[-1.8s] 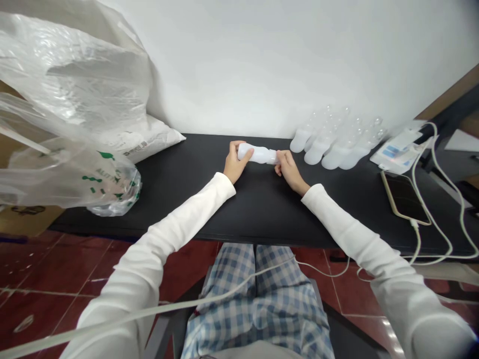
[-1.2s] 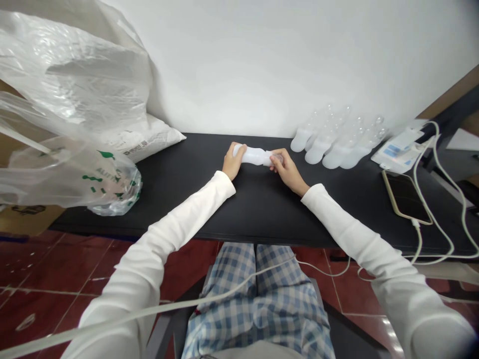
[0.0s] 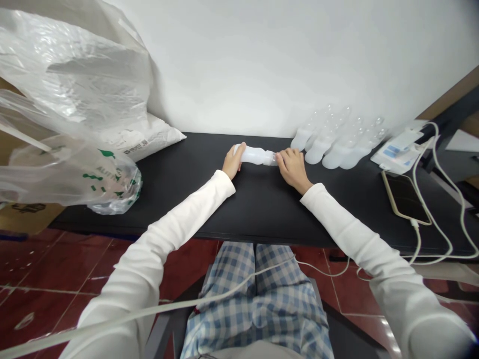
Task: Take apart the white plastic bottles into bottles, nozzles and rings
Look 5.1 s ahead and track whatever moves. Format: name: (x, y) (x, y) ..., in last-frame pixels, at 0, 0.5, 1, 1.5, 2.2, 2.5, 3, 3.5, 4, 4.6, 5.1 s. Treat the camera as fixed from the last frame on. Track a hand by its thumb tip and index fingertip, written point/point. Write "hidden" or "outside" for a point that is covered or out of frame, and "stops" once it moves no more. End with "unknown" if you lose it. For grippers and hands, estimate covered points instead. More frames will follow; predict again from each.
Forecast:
white plastic bottle body: (250, 155) (249, 154) (248, 153) (230, 136) (227, 137) stops
left hand: (246, 139)/(245, 152) (246, 139)/(243, 152) (243, 138)/(241, 151) (231, 140)/(221, 144) (230, 147)/(223, 141) (225, 148)/(219, 137) (261, 157)/(261, 163) (263, 157)/(260, 161) (266, 165)/(262, 163) (262, 160)/(256, 163) (257, 161)/(253, 162)
right hand: (275, 155)/(275, 160) (267, 165)/(269, 154) (270, 159)/(274, 158) (274, 162)/(272, 154) (265, 165)/(267, 154) (264, 165)/(267, 155) (265, 163)/(270, 153) (265, 160)/(271, 159) (268, 156)/(275, 164) (264, 159)/(273, 164) (263, 160)/(271, 163)

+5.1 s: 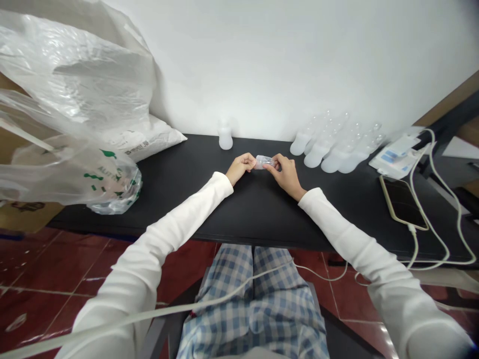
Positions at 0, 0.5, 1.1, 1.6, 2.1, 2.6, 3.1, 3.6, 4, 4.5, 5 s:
left hand: (256, 164)/(253, 165) (258, 161)/(254, 164) (263, 164)/(262, 165) (263, 164)/(259, 167) (260, 164)/(255, 167) (259, 160)/(254, 165) (267, 165)/(264, 165) (265, 163)/(262, 166) (263, 159)/(256, 166) (262, 157)/(254, 165) (254, 159)/(252, 166)
right hand: (263, 163)/(271, 166) (264, 162)/(271, 165) (272, 155)/(277, 163) (265, 163)/(266, 160) (261, 166)/(264, 161) (260, 166)/(261, 156) (274, 156)/(270, 159) (267, 161)/(270, 164) (263, 165)/(266, 166) (259, 168)/(262, 165) (259, 171)/(260, 159)

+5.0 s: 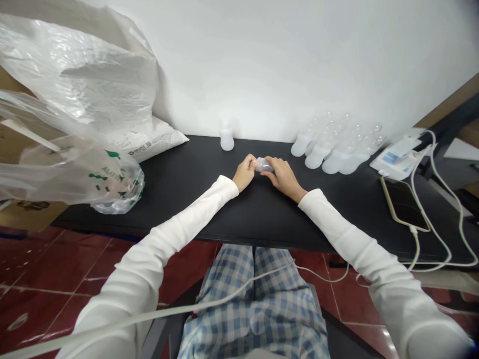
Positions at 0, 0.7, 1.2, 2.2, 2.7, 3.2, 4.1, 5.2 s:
left hand: (255, 160)/(254, 166) (262, 157)/(256, 165) (266, 162)/(260, 166) (257, 159)/(251, 164) (267, 163)/(260, 165) (259, 162)/(253, 166) (265, 160)/(257, 166) (258, 158)/(252, 166)
right hand: (260, 172)/(261, 160) (264, 166)/(267, 157) (271, 159)/(271, 166) (264, 170)/(260, 159) (268, 163)/(268, 161) (262, 169)/(263, 161) (262, 170)/(266, 158) (265, 173)/(259, 163)

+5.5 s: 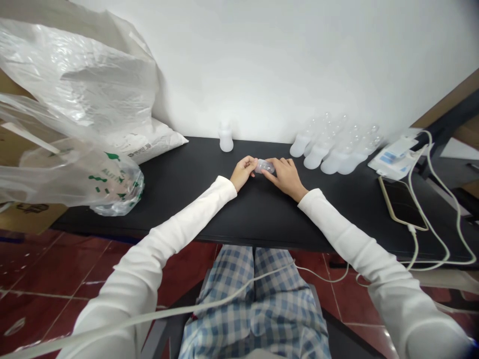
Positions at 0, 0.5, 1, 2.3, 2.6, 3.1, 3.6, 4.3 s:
white plastic ring: (259, 166) (256, 165) (255, 165) (272, 167) (269, 167) (265, 163) (269, 165) (262, 165)
left hand: (261, 158)/(255, 167) (256, 162)/(250, 167) (257, 153)/(251, 165) (269, 173)/(269, 172) (269, 170)/(264, 171) (265, 166)/(260, 169) (267, 169)/(266, 168) (263, 160)/(254, 169)
right hand: (261, 172)/(264, 162) (264, 171)/(255, 161) (264, 174)/(258, 170) (281, 154)/(283, 168) (274, 157)/(280, 168) (264, 165)/(271, 165) (276, 158)/(275, 167) (260, 171)/(265, 165)

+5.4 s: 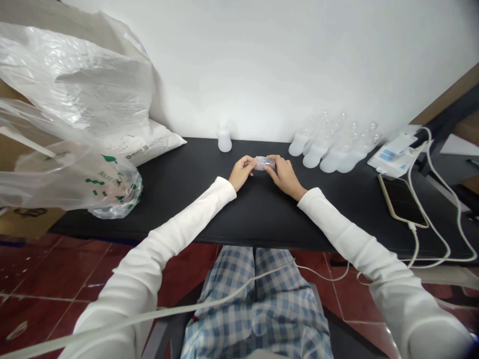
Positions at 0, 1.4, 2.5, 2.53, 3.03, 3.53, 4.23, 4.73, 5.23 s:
clear plastic cap: (269, 164) hidden (296, 163) (296, 163) (296, 163) (296, 163) (296, 163) (291, 158) (286, 154)
white plastic ring: (259, 163) hidden (257, 165) (257, 165) (254, 170) (240, 160) (239, 157) stops
right hand: (264, 166)/(264, 160) (287, 165)/(289, 156) (262, 170)/(264, 168) (262, 170)/(264, 169) (262, 170)/(259, 171) (273, 167)/(268, 174) (272, 167)/(264, 160) (285, 163)/(284, 159) (282, 163)/(276, 159)

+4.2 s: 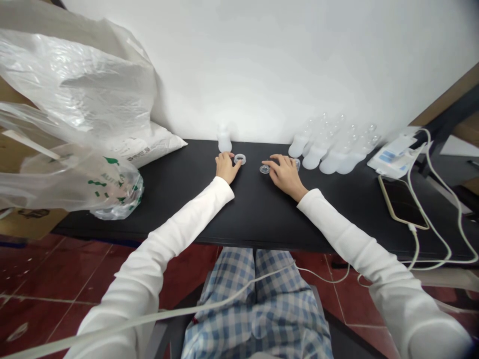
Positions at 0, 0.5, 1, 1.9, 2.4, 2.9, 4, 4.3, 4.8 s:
clear plastic cap: (297, 164) (291, 159) (285, 155) stops
clear nozzle: (264, 169) (267, 166) (265, 164) (255, 156) (255, 158) hidden hidden hidden hidden
white plastic bottle with clear cap: (318, 150) (318, 150) (318, 150) (317, 150) (317, 151) (308, 155) (253, 161) (249, 162) (253, 164)
left hand: (240, 161)/(234, 158) (268, 181)/(272, 179) (265, 174)/(270, 169) (259, 170)/(261, 161) (259, 172)/(262, 161) (262, 169)/(263, 156) (241, 148)/(242, 150) (233, 144)/(239, 154) (240, 148)/(243, 156)
right hand: (272, 168)/(264, 162) (285, 165)/(283, 160) (282, 164)/(275, 161) (301, 148)/(301, 129) (312, 142)/(322, 128) (317, 139)/(324, 134) (271, 159)/(271, 163) (263, 172)/(262, 168) (266, 168)/(267, 161)

